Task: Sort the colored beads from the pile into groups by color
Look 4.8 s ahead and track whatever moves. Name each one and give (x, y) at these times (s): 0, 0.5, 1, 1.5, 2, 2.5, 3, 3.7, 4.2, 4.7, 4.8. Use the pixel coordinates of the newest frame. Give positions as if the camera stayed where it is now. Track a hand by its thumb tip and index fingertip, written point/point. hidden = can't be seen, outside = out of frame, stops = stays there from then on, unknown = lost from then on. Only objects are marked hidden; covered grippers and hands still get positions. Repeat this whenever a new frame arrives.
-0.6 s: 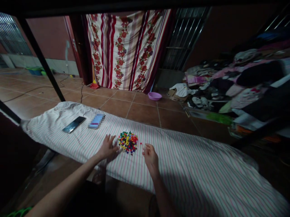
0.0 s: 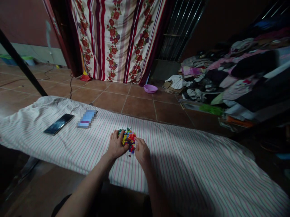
pile of colored beads: (127, 140) (127, 141) (127, 142) (127, 143) (128, 146) (128, 146) (124, 145) (126, 143) (124, 141) stops
left hand: (126, 145)/(123, 132) (123, 143)/(127, 134) (121, 133)/(124, 129) (126, 129)/(127, 126) (133, 137)/(134, 135) (126, 146)/(130, 142) (122, 154)/(122, 141) (122, 145)/(125, 137) (121, 142)/(124, 137) (126, 141)/(128, 137) (125, 144)/(129, 140)
right hand: (138, 145)/(133, 138) (133, 142)/(127, 138) (140, 137)/(136, 134) (142, 140)/(136, 131) (141, 142)/(135, 133) (134, 146)/(129, 138) (131, 148)/(129, 141) (130, 146)/(126, 139) (127, 143)/(121, 138) (130, 141)/(126, 139) (131, 142)/(127, 140)

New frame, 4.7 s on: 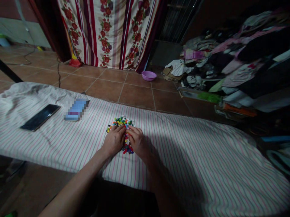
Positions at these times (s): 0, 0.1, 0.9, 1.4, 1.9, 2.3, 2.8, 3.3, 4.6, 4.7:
left hand: (124, 134)/(127, 130) (123, 138)/(127, 133) (115, 145)/(117, 133) (116, 137)/(122, 130) (119, 129)/(123, 125) (123, 126)/(126, 121) (121, 137)/(123, 129) (118, 146)/(122, 135) (120, 138)/(121, 127) (120, 135)/(121, 125)
right hand: (129, 134)/(124, 131) (130, 134)/(125, 133) (125, 144)/(121, 139) (128, 134)/(123, 132) (131, 128)/(126, 125) (127, 128)/(123, 123) (124, 136)/(122, 129) (124, 144)/(121, 137) (126, 133)/(122, 128) (128, 132)/(123, 127)

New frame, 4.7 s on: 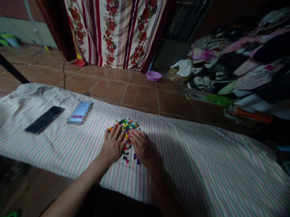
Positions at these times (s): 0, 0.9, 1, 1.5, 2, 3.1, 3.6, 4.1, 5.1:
pile of colored beads: (127, 136) (127, 139) (127, 140) (123, 136) (119, 137) (124, 140) (125, 142) (124, 141) (120, 142)
left hand: (124, 141)/(125, 131) (134, 133)/(135, 125) (133, 135)/(134, 127) (122, 148)/(125, 136) (115, 156)/(119, 142) (129, 136)/(129, 125) (134, 129)/(133, 120) (131, 137)/(131, 126) (116, 150)/(117, 137)
right hand: (132, 138)/(127, 133) (137, 132)/(134, 123) (136, 133)/(133, 124) (126, 146)/(124, 135) (120, 159)/(118, 145) (131, 137)/(131, 128) (136, 131)/(136, 123) (132, 137)/(130, 128) (130, 157)/(127, 144)

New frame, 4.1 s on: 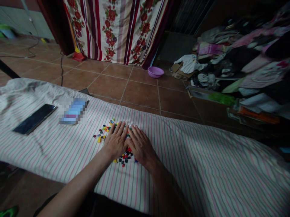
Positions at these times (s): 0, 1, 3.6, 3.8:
left hand: (129, 139)/(128, 126) (112, 154)/(113, 139) unknown
right hand: (129, 140)/(128, 129) (127, 161)/(124, 147) (140, 153)/(134, 144) (148, 145)/(143, 140)

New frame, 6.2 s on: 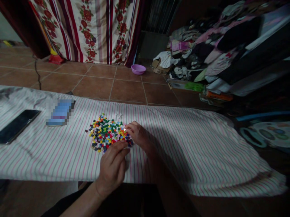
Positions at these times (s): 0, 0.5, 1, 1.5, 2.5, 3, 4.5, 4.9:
white bead: hidden hidden hidden (142, 121) (151, 116) (144, 115) stops
left hand: (121, 157)/(131, 152) (89, 139)/(96, 137) (81, 135)/(87, 132) (84, 132)/(89, 127) (91, 130)/(95, 126) (91, 130)/(95, 126) (75, 135)/(80, 133) (84, 138)/(83, 132)
right hand: (126, 129)/(125, 131) (129, 127)/(127, 129) (131, 127)/(129, 127) (144, 125)/(142, 123) (152, 117)/(150, 115) (146, 116)/(144, 115) (131, 127)/(130, 127) (131, 128)/(129, 129)

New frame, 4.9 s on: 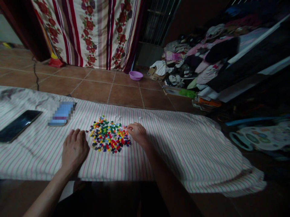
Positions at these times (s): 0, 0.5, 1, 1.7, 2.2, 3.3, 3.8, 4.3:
gray bead: hidden hidden (127, 124) (140, 120) (147, 117) (151, 118) stops
right hand: (129, 129)/(128, 131) (129, 129)/(127, 131) (131, 127)/(127, 125) (141, 122)/(140, 121) (147, 119)/(146, 118) (153, 120)/(151, 118) (154, 120)/(150, 118) (156, 120)/(153, 118)

